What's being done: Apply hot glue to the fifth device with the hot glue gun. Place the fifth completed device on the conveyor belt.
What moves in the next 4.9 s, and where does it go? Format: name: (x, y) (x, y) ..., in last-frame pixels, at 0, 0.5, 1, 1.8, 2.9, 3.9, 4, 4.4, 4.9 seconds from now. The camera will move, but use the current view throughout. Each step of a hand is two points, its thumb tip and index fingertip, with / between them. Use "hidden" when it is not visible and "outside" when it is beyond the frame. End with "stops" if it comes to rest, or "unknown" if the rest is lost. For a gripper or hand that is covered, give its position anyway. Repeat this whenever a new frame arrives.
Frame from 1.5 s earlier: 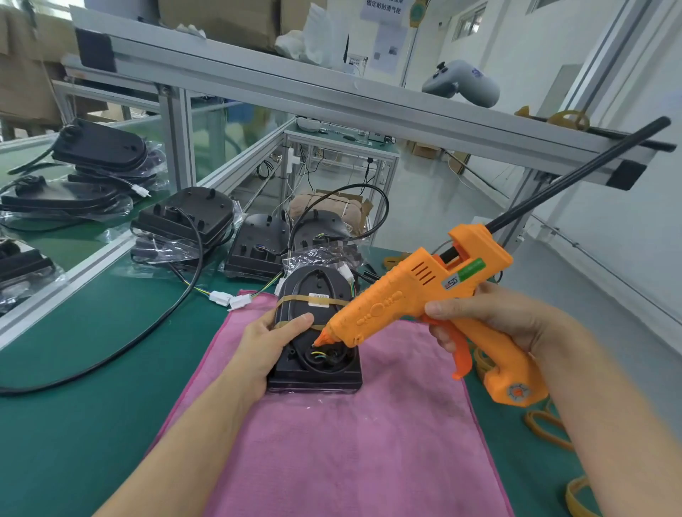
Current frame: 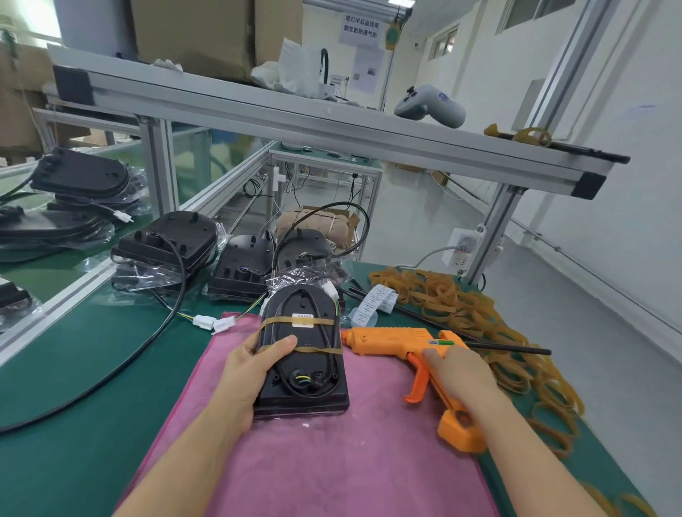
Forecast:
black device with cable: (303, 352) (294, 341) (239, 319) outside outside outside stops
black device with cable: (168, 241) (168, 241) (168, 241) (168, 241) (168, 241) (175, 236) (175, 236) (199, 227) (299, 315)
left hand: (296, 343)/(295, 333) (283, 334)/(290, 329) (232, 319)/(204, 300) outside outside (150, 231)/(150, 241) (155, 225)/(145, 229) (179, 245)/(178, 239) (295, 319)/(313, 331)
right hand: (430, 347)/(438, 371) (321, 329)/(313, 350) (264, 322)/(269, 288) outside/(39, 257) outside (163, 252)/(194, 242) (168, 251)/(197, 243) (208, 238)/(238, 228) (314, 367)/(336, 321)

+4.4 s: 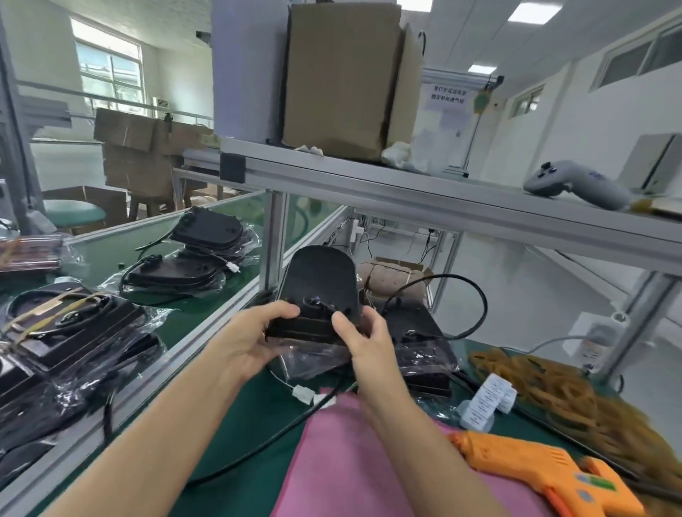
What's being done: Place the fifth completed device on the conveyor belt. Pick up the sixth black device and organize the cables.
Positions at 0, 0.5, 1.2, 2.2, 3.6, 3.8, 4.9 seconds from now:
black device with cable: (317, 298) (420, 418) (423, 441) (391, 464) (395, 462) (393, 461) (407, 460)
left hand: (299, 317)/(298, 310) (426, 429)/(438, 442) (420, 429)/(427, 452) (243, 385)/(236, 387) (270, 365)/(271, 363) (254, 360)/(260, 363) (396, 445)/(403, 410)
right hand: (330, 315)/(353, 301) (452, 504)/(463, 431) outside outside outside outside (459, 457)/(448, 445)

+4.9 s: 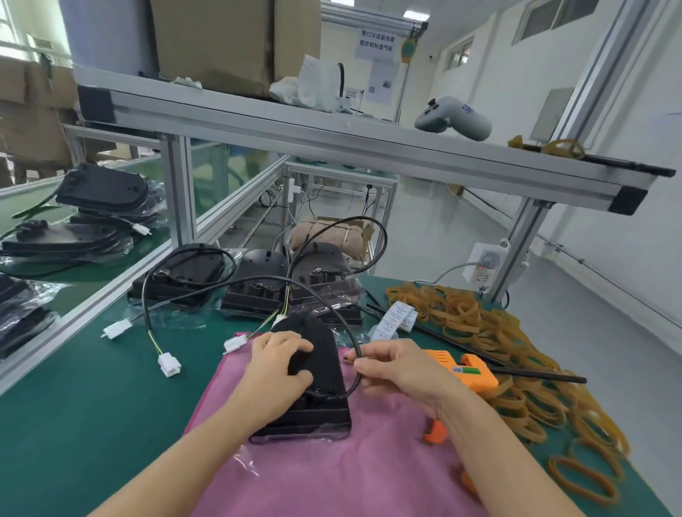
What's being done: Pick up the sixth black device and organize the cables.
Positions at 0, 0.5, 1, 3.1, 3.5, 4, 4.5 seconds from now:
black device with cable: (312, 378) (322, 400) (317, 403) (308, 397) (318, 406) (320, 406) (324, 406)
left hand: (302, 368)/(309, 339) (317, 401)/(327, 375) (347, 407)/(327, 410) (322, 507)/(348, 465) (296, 486)/(300, 350) (297, 479)/(316, 426) (295, 481)/(314, 432)
right hand: (351, 367)/(342, 358) (333, 380)/(335, 372) (338, 375)/(340, 361) (327, 455)/(309, 429) (350, 497)/(333, 479) (364, 458)/(355, 455) (367, 407)/(351, 399)

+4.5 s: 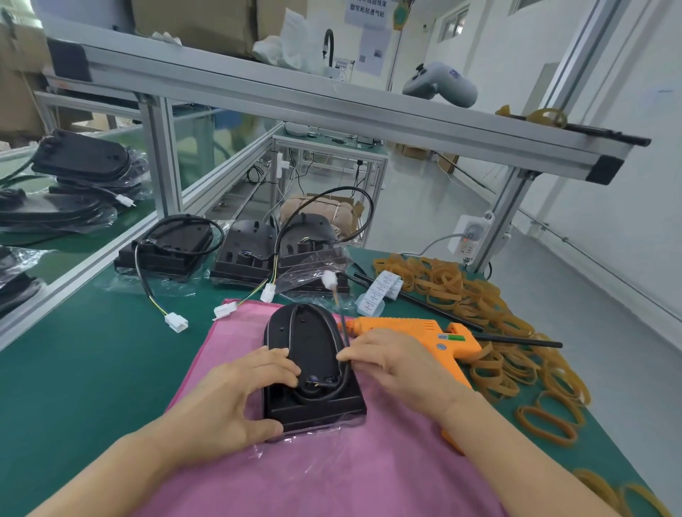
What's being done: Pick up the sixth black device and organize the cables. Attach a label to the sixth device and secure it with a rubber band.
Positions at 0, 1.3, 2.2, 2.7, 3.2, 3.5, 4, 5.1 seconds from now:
black device with cable: (312, 366) (309, 385) (310, 380) stops
strip of white labels: (379, 292) (379, 292) (382, 283) (393, 278) (387, 283) (388, 264) stops
small white label: hidden hidden hidden (390, 279) (373, 273) (311, 326) (305, 335) (311, 336)
left hand: (284, 428)/(302, 385) (353, 338)/(364, 327) (375, 300)/(389, 276) (388, 288)/(374, 298) (367, 290)/(366, 281) (271, 303)/(276, 286) (314, 333)/(297, 299) (311, 344)/(301, 314)
right hand: (352, 363)/(337, 356) (339, 360)/(331, 357) (383, 306)/(382, 283) (387, 289)/(386, 284) (375, 270)/(375, 273) (305, 321)/(311, 332) (303, 325)/(312, 330) (487, 338)/(500, 351)

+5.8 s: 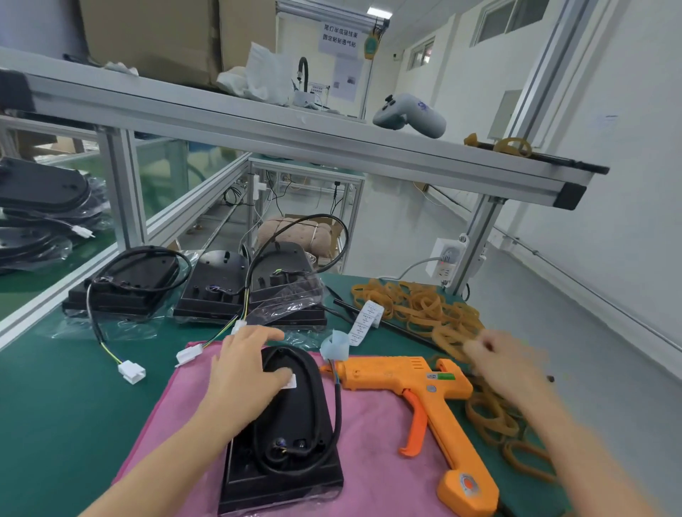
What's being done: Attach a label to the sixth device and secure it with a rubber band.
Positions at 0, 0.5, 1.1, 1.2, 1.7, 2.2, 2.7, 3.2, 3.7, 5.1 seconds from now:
small white label: (289, 381) (289, 381) (289, 381) (289, 381) (283, 380) (290, 385) (298, 388) (297, 388) (300, 385) (300, 391)
tan rubber band: (460, 346) (330, 396) (322, 371) (325, 349) (315, 370) (345, 368) (341, 346) (359, 334) (369, 326) (289, 347)
left hand: (287, 370)/(285, 333) (336, 374)/(345, 358) (322, 337)/(337, 334) (326, 324)/(337, 323) (282, 362)/(251, 381) (300, 387)/(303, 337) (294, 387)/(301, 323) (289, 382)/(298, 324) (299, 377)/(298, 326) (249, 313)/(261, 305)
right hand: (467, 345)/(478, 362) (338, 352)/(349, 360) (298, 398)/(279, 395) (283, 368)/(270, 357) (284, 384)/(318, 393) (302, 396)/(320, 380) (310, 381)/(312, 305) (322, 345)/(307, 330) (349, 337)/(349, 352) (296, 382)/(291, 342)

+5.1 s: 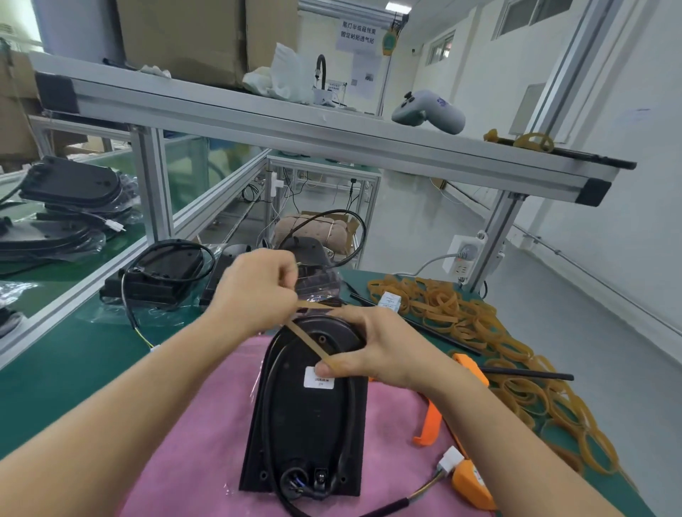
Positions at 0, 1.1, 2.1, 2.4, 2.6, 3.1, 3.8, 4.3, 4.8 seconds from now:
black device with cable: (307, 405) (310, 408) (296, 390) (295, 391) (298, 390) (292, 392) (298, 400) (311, 401) (307, 405)
small white label: (319, 377) (319, 376) (291, 349) (294, 351) (297, 350) (296, 351) (314, 361) stops
tan rubber band: (309, 336) (294, 380) (315, 350) (316, 353) (314, 351) (307, 352) (319, 361) stops
left hand: (271, 302)/(283, 294) (318, 408)/(301, 332) (284, 360)/(297, 350) (287, 361)/(300, 354) (289, 360)/(301, 354) (292, 361)/(298, 353) (284, 365)/(275, 370) (293, 367)/(290, 367) (291, 345)/(284, 323)
right hand: (315, 368)/(311, 331) (316, 378)/(318, 338) (351, 374)/(338, 374) (339, 380)/(327, 381) (342, 380)/(337, 382) (342, 425)/(336, 429) (421, 324)/(410, 326) (460, 334)/(458, 327) (409, 297)/(419, 317)

